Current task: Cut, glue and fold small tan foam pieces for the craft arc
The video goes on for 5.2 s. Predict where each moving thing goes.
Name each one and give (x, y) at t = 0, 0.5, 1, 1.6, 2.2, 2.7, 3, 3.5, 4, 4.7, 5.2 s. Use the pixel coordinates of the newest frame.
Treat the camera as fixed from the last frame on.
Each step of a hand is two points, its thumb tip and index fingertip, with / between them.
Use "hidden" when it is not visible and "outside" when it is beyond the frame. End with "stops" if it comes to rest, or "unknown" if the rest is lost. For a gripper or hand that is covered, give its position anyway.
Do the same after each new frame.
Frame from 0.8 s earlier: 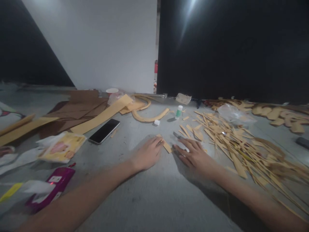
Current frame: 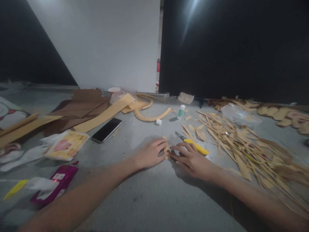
left hand: (167, 153)/(170, 149) (168, 156)/(169, 148) (169, 157)/(168, 149) (167, 156)/(170, 147) (167, 157)/(170, 147) (169, 157)/(168, 150) (169, 157)/(169, 144) (169, 159)/(168, 143) (160, 148)/(168, 143) (162, 147)/(169, 144) (163, 147)/(165, 146)
right hand: (178, 162)/(169, 156) (176, 158)/(168, 151) (173, 156)/(168, 151) (170, 148)/(169, 150) (171, 146)/(168, 146) (180, 148)/(180, 152) (180, 143)/(181, 146) (180, 156)/(167, 150) (164, 158)/(164, 155) (165, 157)/(165, 155) (176, 150)/(174, 153)

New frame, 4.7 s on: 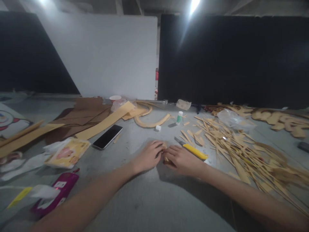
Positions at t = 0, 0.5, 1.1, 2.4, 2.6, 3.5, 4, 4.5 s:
small tan foam strip: (165, 152) (166, 152) (166, 153) (166, 151) (166, 151) (168, 142) (173, 137) (169, 141)
curved tan foam arc: (148, 125) (148, 125) (148, 125) (148, 125) (148, 125) (146, 124) (142, 126) (139, 136)
left hand: (162, 153)/(169, 149) (163, 153)/(165, 152) (166, 154)/(165, 155) (164, 148)/(165, 152) (164, 148)/(164, 152) (174, 117)/(169, 120) (165, 123)/(167, 120) (156, 141)/(162, 138)
right hand: (165, 162)/(165, 161) (175, 156)/(174, 159) (173, 157)/(172, 159) (173, 150)/(172, 152) (173, 150)/(172, 151) (177, 148)/(175, 150) (179, 144)/(174, 136) (179, 144)/(173, 137)

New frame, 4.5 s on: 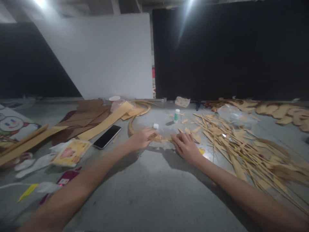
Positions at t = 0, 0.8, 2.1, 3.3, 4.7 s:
small tan foam strip: (166, 140) (163, 145) (168, 156) (164, 155) (160, 154)
green and white glue stick: (177, 115) (177, 115) (177, 115) (176, 153) (159, 145)
left hand: (152, 140)/(158, 137) (161, 145)/(161, 143) (167, 171)/(169, 158) (164, 170)/(165, 156) (162, 169)/(159, 163)
right hand: (175, 143)/(169, 135) (167, 148)/(165, 147) (182, 131)/(185, 125) (174, 154)/(178, 153) (158, 148)/(157, 143)

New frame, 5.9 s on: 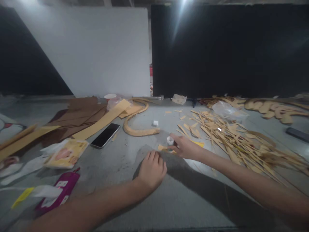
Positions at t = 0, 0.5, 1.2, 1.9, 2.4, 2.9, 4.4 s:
small tan foam strip: (166, 149) (166, 149) (171, 150) (179, 154) (175, 152) (178, 152) (173, 150)
green and white glue stick: (170, 143) (162, 142) (186, 145) (194, 139) (188, 119) (175, 118) (174, 118)
left hand: (163, 162)/(161, 159) (163, 162)/(160, 163) (165, 154)/(167, 149) (175, 155)/(180, 150) (173, 156)/(173, 151) (166, 155)/(172, 151) unknown
right hand: (169, 147)/(170, 144) (161, 146)/(161, 142) (184, 147)/(187, 146) (196, 141)/(195, 138) (189, 121)/(187, 120) (172, 123)/(172, 118) (178, 152)/(179, 154)

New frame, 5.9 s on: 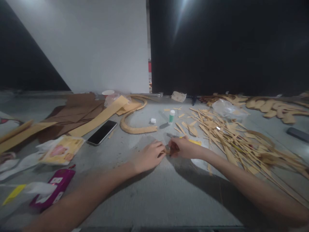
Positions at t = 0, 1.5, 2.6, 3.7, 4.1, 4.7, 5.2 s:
left hand: (165, 153)/(166, 155) (168, 151)/(171, 152) (169, 151)/(167, 152) (168, 148)/(168, 153) (169, 149)/(167, 154) (166, 151)/(166, 156) (165, 149)/(166, 155)
right hand: (172, 156)/(170, 148) (171, 152)/(170, 153) (173, 150)/(172, 152) (171, 148)/(171, 149) (170, 147)/(172, 149) (171, 152)/(170, 153) (173, 149)/(173, 153)

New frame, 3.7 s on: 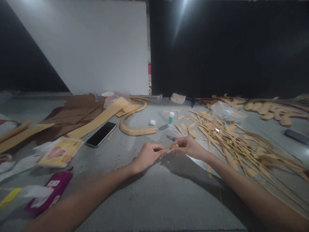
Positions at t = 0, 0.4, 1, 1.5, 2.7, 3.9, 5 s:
small tan foam strip: (169, 149) (167, 151) (166, 153) (166, 153) (163, 143) (161, 145) (160, 145)
green and white glue stick: (171, 119) (171, 119) (171, 119) (171, 119) (171, 119) (171, 118) (165, 137)
left hand: (168, 150)/(167, 155) (169, 151)/(166, 156) (165, 153)/(166, 159) (165, 151)/(166, 157) (162, 137)/(160, 144) (164, 147)/(163, 152) (156, 154)/(161, 153)
right hand: (170, 150)/(171, 151) (169, 149)/(172, 151) (170, 154)/(170, 155) (172, 151)/(172, 155) (168, 148)/(168, 154) (168, 121)/(171, 117) (162, 138)/(168, 140)

